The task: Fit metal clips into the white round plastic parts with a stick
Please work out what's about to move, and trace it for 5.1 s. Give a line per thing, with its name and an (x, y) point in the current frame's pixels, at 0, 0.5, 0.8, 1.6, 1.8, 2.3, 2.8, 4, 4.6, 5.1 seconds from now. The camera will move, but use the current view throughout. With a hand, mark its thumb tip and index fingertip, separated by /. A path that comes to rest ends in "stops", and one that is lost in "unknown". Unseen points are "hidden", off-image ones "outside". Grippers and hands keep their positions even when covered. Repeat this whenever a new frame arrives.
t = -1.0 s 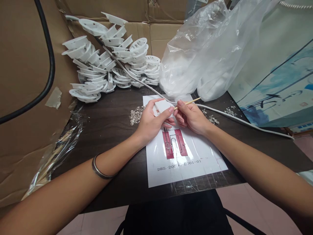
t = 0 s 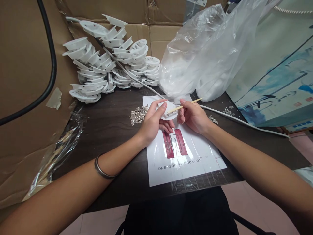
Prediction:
wooden stick: (185, 106) (185, 104) (185, 104) (187, 103) (185, 104) (183, 105) (184, 105) (193, 107) (189, 106) (191, 101)
white round plastic part: (168, 110) (167, 109) (167, 109) (168, 111) (168, 112) (167, 109) (167, 110) (164, 109) (168, 112) (174, 112)
left hand: (167, 102)/(169, 101) (172, 107)/(167, 101) (173, 108)/(167, 101) (168, 104)/(168, 103) (168, 106)/(168, 103) (164, 104)/(167, 100) (173, 108)/(167, 102) (170, 109)/(166, 101) (164, 98)/(172, 104) (168, 102)/(167, 113)
right hand: (178, 98)/(182, 116) (175, 100)/(181, 116) (174, 100)/(174, 102) (177, 97)/(173, 104) (178, 94)/(183, 107) (176, 99)/(182, 110) (175, 100)/(167, 105) (189, 94)/(191, 107) (172, 113)/(169, 108) (177, 100)/(185, 113)

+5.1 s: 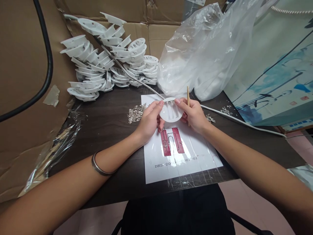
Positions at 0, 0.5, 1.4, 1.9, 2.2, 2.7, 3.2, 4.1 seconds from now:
wooden stick: (188, 100) (186, 100) (182, 100) (184, 101) (182, 102) (184, 100) (184, 102) (194, 93)
white round plastic part: (171, 110) (171, 111) (171, 113) (171, 114) (170, 115) (171, 112) (169, 111) (178, 100)
left hand: (165, 101)/(164, 111) (164, 101)/(163, 111) (163, 99)/(165, 115) (168, 106)/(169, 111) (167, 108)/(168, 113) (167, 104)/(169, 113) stops
right hand: (174, 99)/(182, 111) (174, 100)/(177, 108) (173, 101)/(178, 116) (174, 103)/(181, 117) (173, 105)/(181, 117) (175, 102)/(179, 116) (174, 102)/(178, 115) (183, 92)/(187, 106)

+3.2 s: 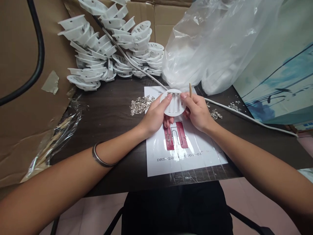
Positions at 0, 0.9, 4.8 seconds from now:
wooden stick: (191, 93) (202, 84) hidden
white round plastic part: (174, 102) (184, 92) hidden
left hand: (172, 94)/(176, 103) (173, 93)/(175, 105) (182, 112)/(174, 125)
right hand: (180, 92)/(183, 108) (190, 83)/(193, 98) (208, 78)/(207, 77)

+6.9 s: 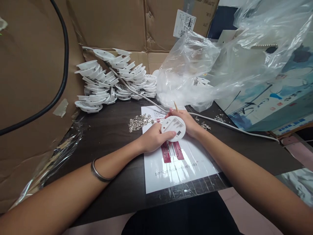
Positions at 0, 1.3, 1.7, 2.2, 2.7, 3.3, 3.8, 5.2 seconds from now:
wooden stick: (176, 107) (157, 117) (158, 116) (159, 114) (173, 105) (181, 102) (194, 98) (187, 105)
white round plastic part: (174, 128) (174, 128) (173, 128) (171, 126) (171, 124) (169, 121) (169, 123) (172, 127)
left hand: (177, 134)/(174, 139) (177, 133)/(175, 140) (178, 133)/(174, 139) (176, 130)/(176, 133) (176, 128)/(176, 131) (175, 124)/(175, 127) (176, 124)/(178, 127) (174, 131)/(165, 137)
right hand: (168, 108)/(168, 119) (156, 128)/(150, 123) (156, 129)/(155, 127) (160, 138)/(157, 124) (159, 110)/(163, 110) (166, 106)/(164, 105) (176, 98)/(176, 98) (168, 111)/(167, 111)

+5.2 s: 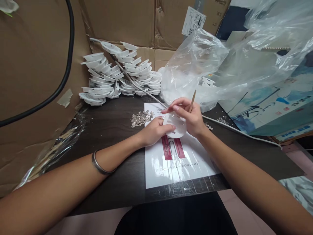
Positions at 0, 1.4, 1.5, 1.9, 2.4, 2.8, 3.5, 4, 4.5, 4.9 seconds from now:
wooden stick: (192, 102) (196, 104) (195, 104) (189, 107) (189, 106) (191, 104) (193, 104) (194, 103) (199, 102) (195, 103)
left hand: (176, 128)/(167, 134) (178, 125)/(176, 129) (178, 126)/(177, 130) (178, 128)/(178, 133) (177, 128)/(180, 129) (178, 126)/(178, 128) (177, 124)/(179, 122) (178, 124)/(179, 124) (179, 124)/(183, 122) (179, 126)/(179, 128)
right hand: (172, 107)/(171, 108) (177, 102)/(176, 102) (175, 103)/(175, 103) (168, 108)/(170, 110) (166, 108)/(167, 112) (171, 100)/(169, 105) (176, 99)/(171, 104) (174, 103)/(173, 102) (179, 97)/(175, 98) (175, 101)/(174, 104)

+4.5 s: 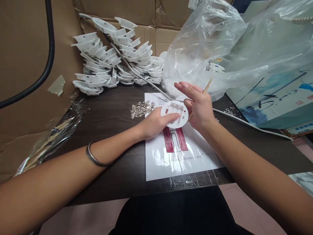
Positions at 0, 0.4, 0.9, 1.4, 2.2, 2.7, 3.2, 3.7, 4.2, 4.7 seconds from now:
wooden stick: (206, 88) (201, 90) (200, 90) (198, 91) (196, 89) (191, 93) (187, 95) (186, 94) (194, 93) (204, 103)
white round plastic part: (175, 114) (175, 116) (176, 117) (177, 120) (177, 122) (177, 124) (177, 126) (177, 125) (175, 122) (173, 119)
left hand: (182, 115)/(186, 112) (182, 117)/(182, 119) (183, 118)/(183, 120) (183, 120)/(185, 123) (183, 122)/(183, 125) (181, 125)/(181, 128) (182, 128)/(176, 132) (181, 127)/(178, 130) (181, 122)/(179, 126) (181, 117)/(178, 123)
right hand: (183, 83)/(178, 85) (178, 87)/(176, 91) (175, 91)/(173, 90) (173, 94)/(172, 95) (172, 94)/(172, 100) (166, 100)/(170, 104) (166, 104)/(168, 109) (166, 104)/(170, 110) (166, 100)/(167, 102) (172, 96)/(170, 98)

